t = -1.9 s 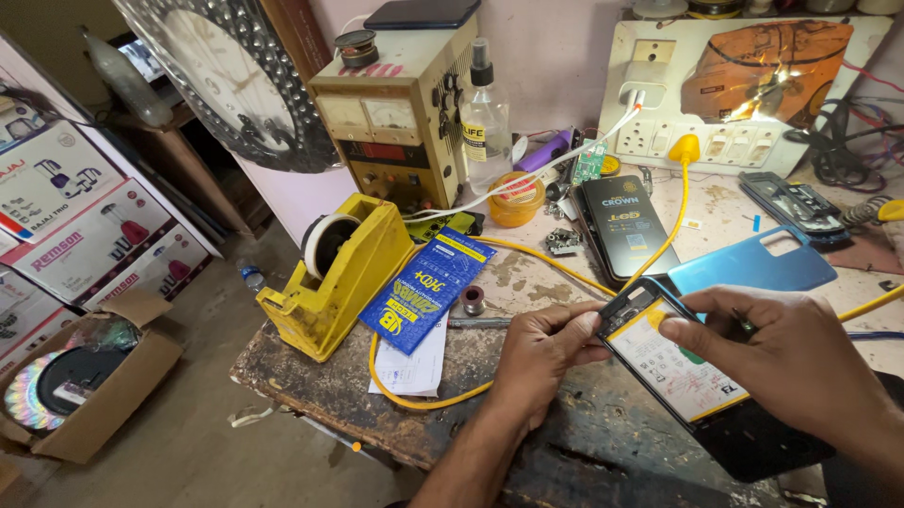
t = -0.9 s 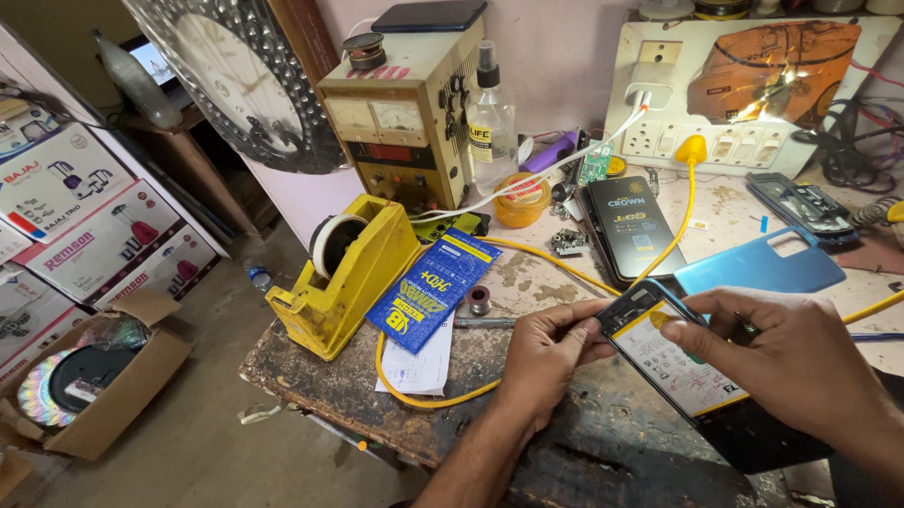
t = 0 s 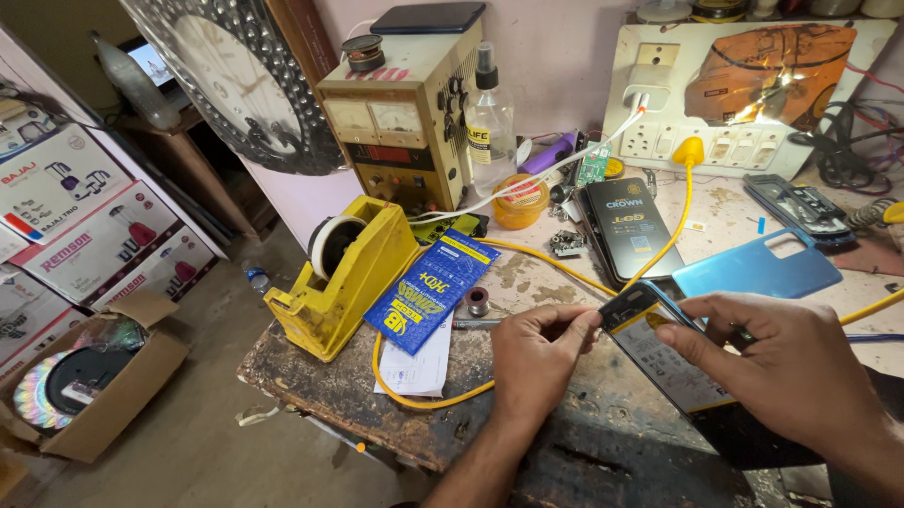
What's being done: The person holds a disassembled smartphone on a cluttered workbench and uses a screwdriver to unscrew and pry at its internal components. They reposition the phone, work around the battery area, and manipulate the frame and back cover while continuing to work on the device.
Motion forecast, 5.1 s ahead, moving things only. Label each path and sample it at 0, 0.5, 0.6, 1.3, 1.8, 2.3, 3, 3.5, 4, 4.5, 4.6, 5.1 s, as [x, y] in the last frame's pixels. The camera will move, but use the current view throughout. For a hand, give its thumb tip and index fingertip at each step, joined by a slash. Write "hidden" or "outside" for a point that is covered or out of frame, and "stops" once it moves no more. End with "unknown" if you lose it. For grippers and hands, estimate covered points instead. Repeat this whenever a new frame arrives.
opened smartphone with exposed battery: [695, 374] [692, 374] [692, 375] [703, 366] [709, 358] [699, 368] [686, 373] [691, 373] [698, 370] [699, 351] [700, 351] [697, 358]
small green screwdriver: [740, 336] [738, 335] [740, 334] [757, 312] [767, 299] [753, 309] [737, 338] [738, 342] [745, 332] [761, 305] [760, 305] [754, 311]
left hand: [592, 317]/[593, 311] [591, 319]/[587, 326] [592, 322]/[586, 324] [596, 330]/[592, 330] [578, 318]/[567, 343] [603, 319]/[587, 281] [599, 321]/[592, 304] [620, 310]/[614, 292] [615, 302]/[610, 287] [609, 307]/[608, 288] [608, 305]/[607, 289] [612, 312]/[603, 300]
right hand: [661, 333]/[677, 314] [664, 330]/[680, 314] [665, 329]/[682, 314] [685, 307]/[691, 305] [702, 295]/[694, 294] [689, 310]/[679, 307] [658, 325]/[682, 310] [667, 331]/[694, 310] [678, 324]/[705, 312] [700, 299]/[690, 297] [698, 299]/[690, 296] [685, 301]/[689, 301]

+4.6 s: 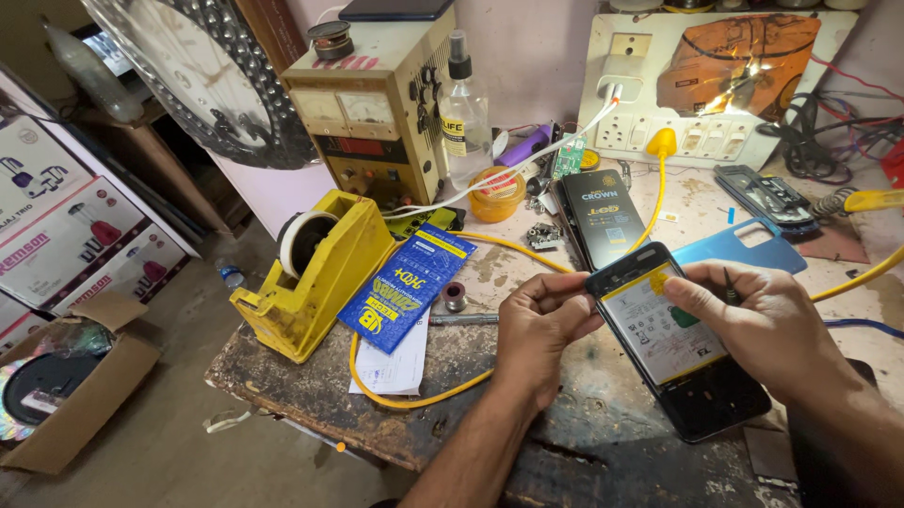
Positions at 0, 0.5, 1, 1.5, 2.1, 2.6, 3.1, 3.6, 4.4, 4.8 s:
opened smartphone with exposed battery: [674, 340] [670, 348] [673, 360] [653, 390] [642, 424] [645, 432] stops
small green screwdriver: [730, 294] [724, 300] [730, 326] [736, 352] [702, 275] [693, 293] [688, 298] [662, 314] [654, 310] [652, 316]
left hand: [585, 297]/[584, 281] [588, 304]/[580, 292] [590, 300]/[612, 283] [586, 311]/[610, 300] [593, 325]/[623, 327] [606, 327]/[635, 327] [609, 332]/[638, 330] stops
right hand: [671, 289]/[664, 286] [659, 292]/[663, 291] [670, 292]/[656, 311] [680, 280]/[660, 256] [678, 294]/[667, 229] [697, 308]/[692, 251] [678, 309]/[722, 253] [657, 319]/[663, 293] [672, 320]/[650, 286] [669, 323]/[655, 289]

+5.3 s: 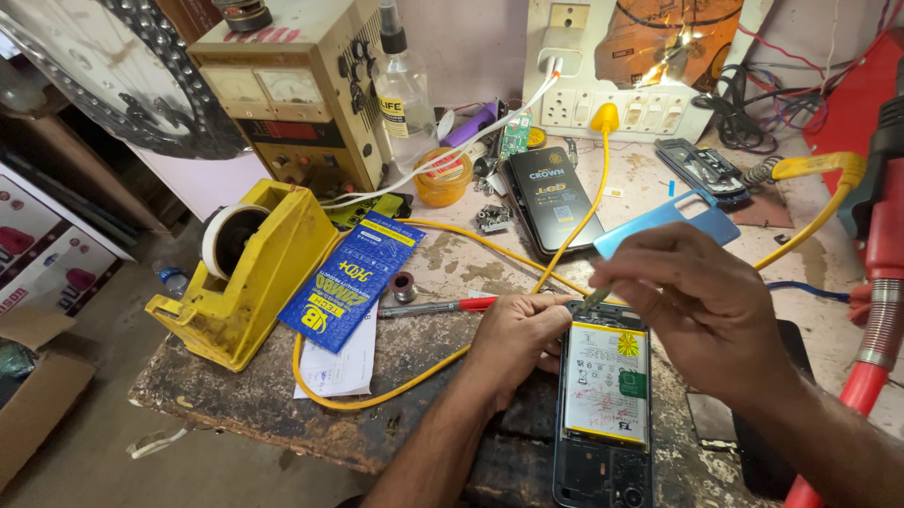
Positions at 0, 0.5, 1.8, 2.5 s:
small green screwdriver: [600, 294] [600, 304] [634, 269] [634, 281]
right hand: [617, 294]/[605, 264] [575, 318]/[564, 245] [630, 288]/[609, 222] [631, 274]/[655, 246]

